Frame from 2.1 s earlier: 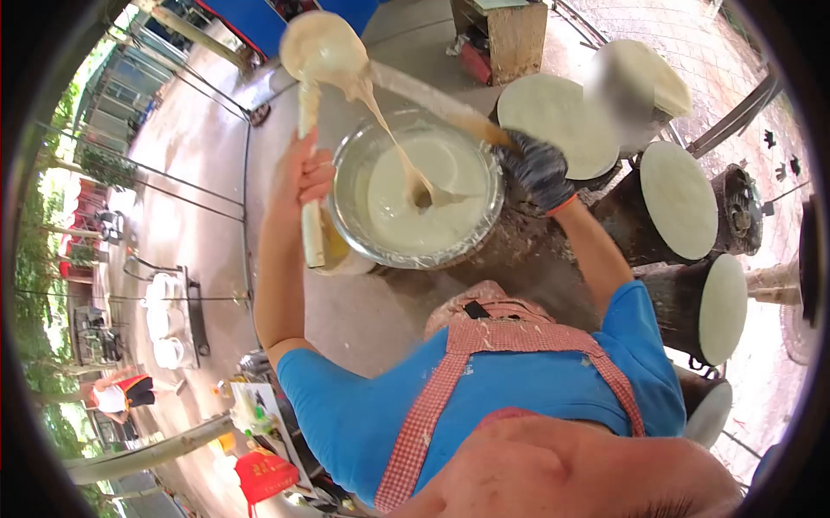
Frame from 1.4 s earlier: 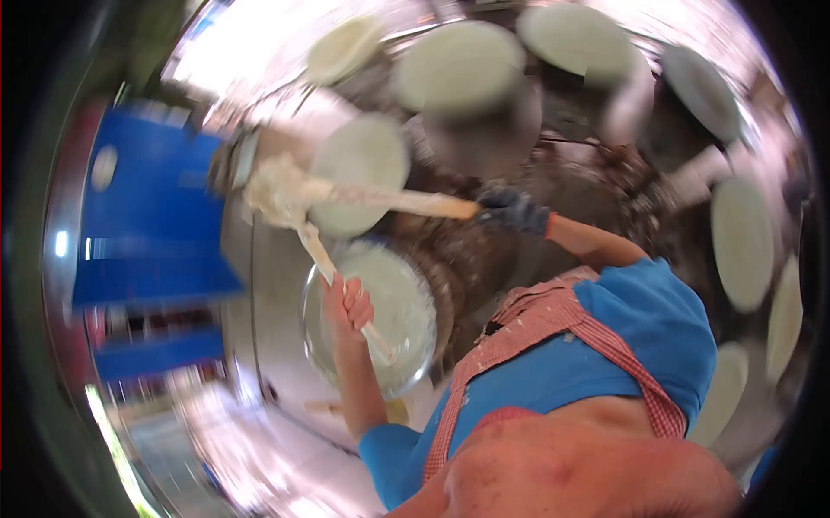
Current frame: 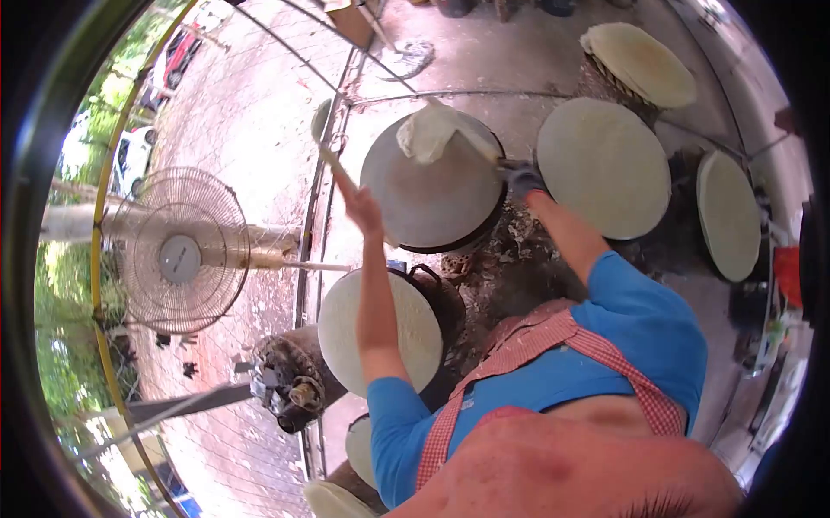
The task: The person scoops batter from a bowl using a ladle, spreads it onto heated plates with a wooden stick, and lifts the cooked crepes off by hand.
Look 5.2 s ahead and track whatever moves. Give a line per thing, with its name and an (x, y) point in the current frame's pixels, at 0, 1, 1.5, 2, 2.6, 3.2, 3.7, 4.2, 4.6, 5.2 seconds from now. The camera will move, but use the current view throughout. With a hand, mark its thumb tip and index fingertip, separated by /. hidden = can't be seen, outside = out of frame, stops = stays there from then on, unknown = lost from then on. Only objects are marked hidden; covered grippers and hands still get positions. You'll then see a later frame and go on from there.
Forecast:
metal ladle with pale handle: (337, 168) (387, 272) (411, 312) (418, 329) (425, 352) (432, 370) (424, 389) (427, 410) (433, 382) (440, 345)
flat wooden spreading stick: (475, 140) (464, 140) (421, 175) (436, 182) (402, 167) (432, 202) (443, 249) (448, 248) (469, 242) (454, 121)
left hand: (372, 194)/(347, 179) (413, 306)/(387, 290) (437, 330)/(409, 321) (449, 346)/(423, 341) (458, 359)/(434, 357) (464, 383)/(440, 377) (441, 403)/(425, 388) (446, 432)/(445, 431) (449, 410)/(452, 423) (454, 378)/(453, 392)
right hand: (492, 170)/(491, 164) (477, 171)/(472, 170) (485, 172)/(475, 167) (489, 151)/(484, 151) (448, 145)/(449, 146) (473, 153)/(468, 152) (510, 277)/(505, 266) (498, 264)/(495, 253) (513, 253)/(510, 248) (481, 148)/(490, 147)

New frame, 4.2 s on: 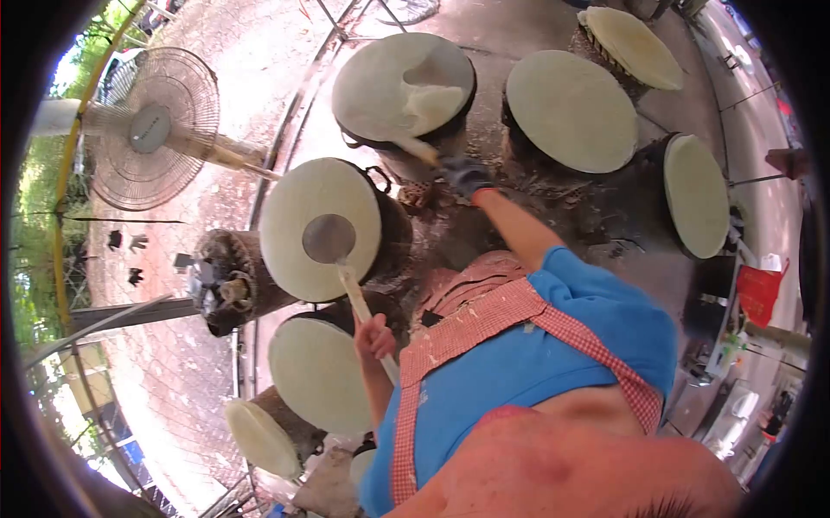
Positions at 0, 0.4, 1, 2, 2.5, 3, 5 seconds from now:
metal ladle with pale handle: (353, 290) (364, 259) (378, 222) (351, 237) (373, 126) (405, 187) (577, 226)
flat wooden spreading stick: (405, 140) (426, 140) (435, 37) (432, 79) (469, 84) (430, 133) hidden
large round crepe: (698, 196) (698, 196) (698, 196) (698, 196) (698, 196) (698, 196) (655, 34)
left hand: (370, 322)/(369, 319) (376, 293)/(377, 310) (387, 259)/(383, 273) (355, 246)/(354, 259) (387, 125)/(380, 130) (403, 189)/(402, 206) (578, 249)/(586, 233)
right hand: (451, 163)/(450, 155) (467, 158)/(466, 155) (455, 62)/(464, 67) (468, 92)/(469, 88) (495, 120)/(491, 111) (500, 177)/(503, 161) (720, 46)/(719, 51)

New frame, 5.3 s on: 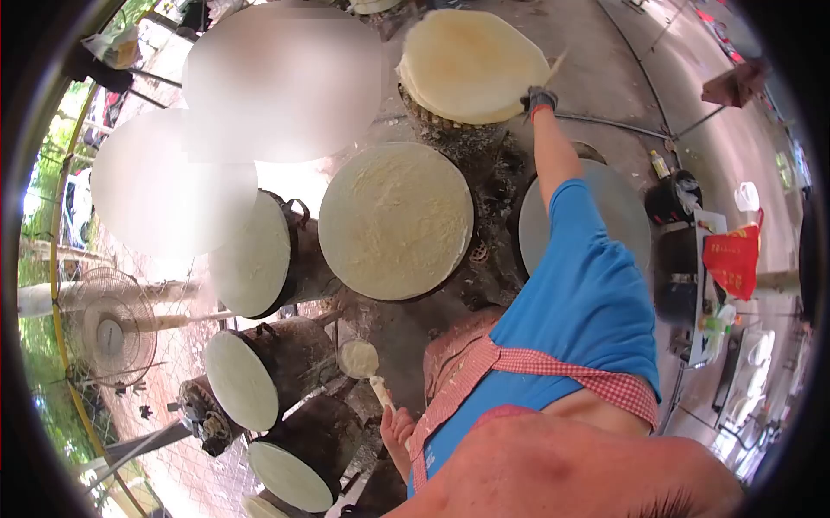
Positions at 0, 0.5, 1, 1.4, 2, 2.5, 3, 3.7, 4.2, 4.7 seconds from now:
metal ladle with pale handle: (379, 388) (399, 424) (435, 474) (458, 462) (459, 463) (460, 464) (506, 501) (535, 505) outside outside
flat wooden spreading stick: (555, 67) (502, 153) (501, 359) (511, 329) (520, 339) (528, 330) (445, 433) outside outside outside
left hand: (385, 405)/(389, 389) (406, 438)/(405, 422) (442, 484)/(441, 470) (467, 474)/(464, 462) unknown
right hand: (533, 80)/(531, 86) (497, 167)/(509, 160) (540, 349)/(538, 343) (555, 319)/(555, 314) (556, 319)/(556, 314) (559, 306)/(558, 299) (476, 406)/(467, 399) outside (514, 513)/(506, 508) outside

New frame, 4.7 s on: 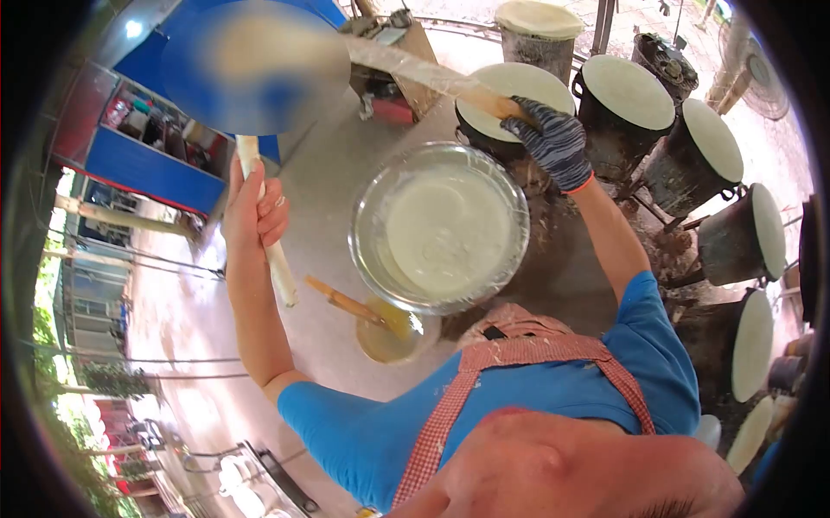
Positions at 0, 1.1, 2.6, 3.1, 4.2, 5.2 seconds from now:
metal ladle with pale handle: (253, 162) (715, 432) (716, 384) (715, 390) (694, 342) (696, 328)
flat wooden spreading stick: (434, 78) (637, 496) (655, 504) (688, 470) (685, 454) (643, 477)
left hand: (271, 164)/(269, 149) (712, 425)/(709, 435) (711, 379)/(720, 385) (708, 387)/(719, 389) (682, 343)/(685, 339) (686, 325)/(687, 322)
right hand: (510, 131)/(517, 112) (595, 503)/(589, 509) (654, 486)/(650, 485) (656, 482)/(655, 482) (646, 493)/(647, 488) outside/(607, 513)

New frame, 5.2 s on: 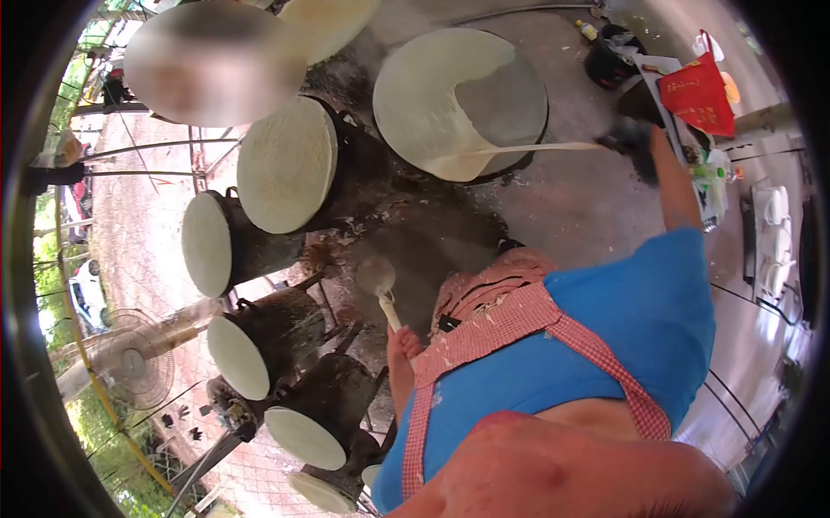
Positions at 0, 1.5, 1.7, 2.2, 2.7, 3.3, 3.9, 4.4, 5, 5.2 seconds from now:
metal ladle with pale handle: (388, 306) (402, 308) (405, 302) (423, 288) (379, 288) (377, 253) (418, 208) (374, 292) (350, 351) (343, 343)
flat wooden spreading stick: (525, 149) (499, 166) (531, 125) (514, 53) (504, 138) (516, 117) (488, 168) (429, 181) (336, 230) (302, 250)
left hand: (405, 327)/(399, 322) (400, 323)/(403, 325) (408, 317)/(412, 316) (423, 309)/(417, 322) (383, 319)/(384, 328) (377, 262)/(373, 275) (428, 212)/(424, 219) (378, 310)/(383, 290) (354, 354)/(353, 351) (347, 349)/(347, 339)
right hand: (604, 150)/(591, 146) (521, 194)/(524, 184) (538, 182)/(532, 177) (548, 97)/(548, 99) (520, 167)/(521, 164) (550, 142)/(546, 137) (529, 225)/(529, 210) (491, 234)/(495, 212) (398, 225)/(399, 208) (334, 196)/(327, 192)

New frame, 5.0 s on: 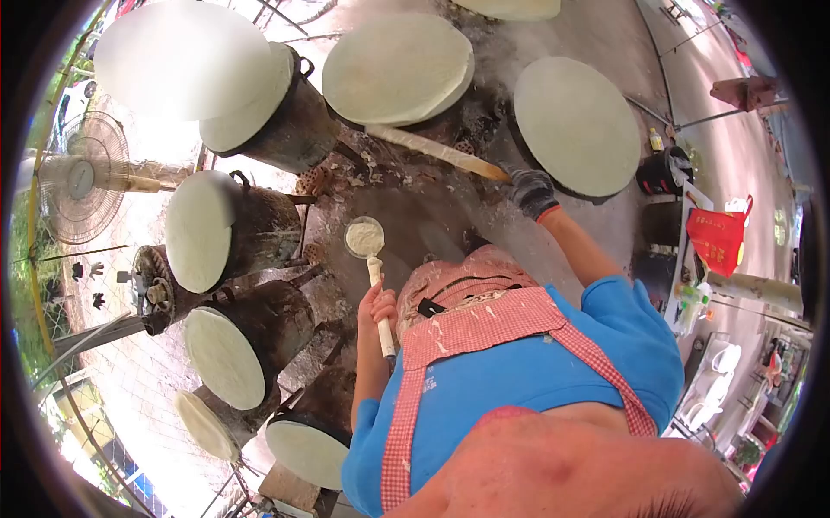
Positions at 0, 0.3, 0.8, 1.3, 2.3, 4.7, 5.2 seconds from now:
metal ladle with pale handle: (376, 278) (375, 266) (349, 264) (355, 198) (328, 310) (344, 456) (364, 448)
flat wooden spreading stick: (434, 150) (376, 149) hidden hidden (263, 147) hidden (243, 459)
large round crepe: (397, 69) (397, 68) (385, 53) outside outside hidden hidden
left hand: (376, 284)/(383, 280) (374, 275)/(383, 263) (354, 271)/(349, 288) (358, 214)/(358, 217) (334, 312)/(327, 302) (353, 452)/(343, 452) (371, 444)/(362, 443)
right hand: (503, 182)/(508, 169) (448, 121)/(441, 113) (396, 30)/(397, 27) outside (315, 129)/(308, 123) (153, 465)/(152, 463) (224, 438)/(221, 438)

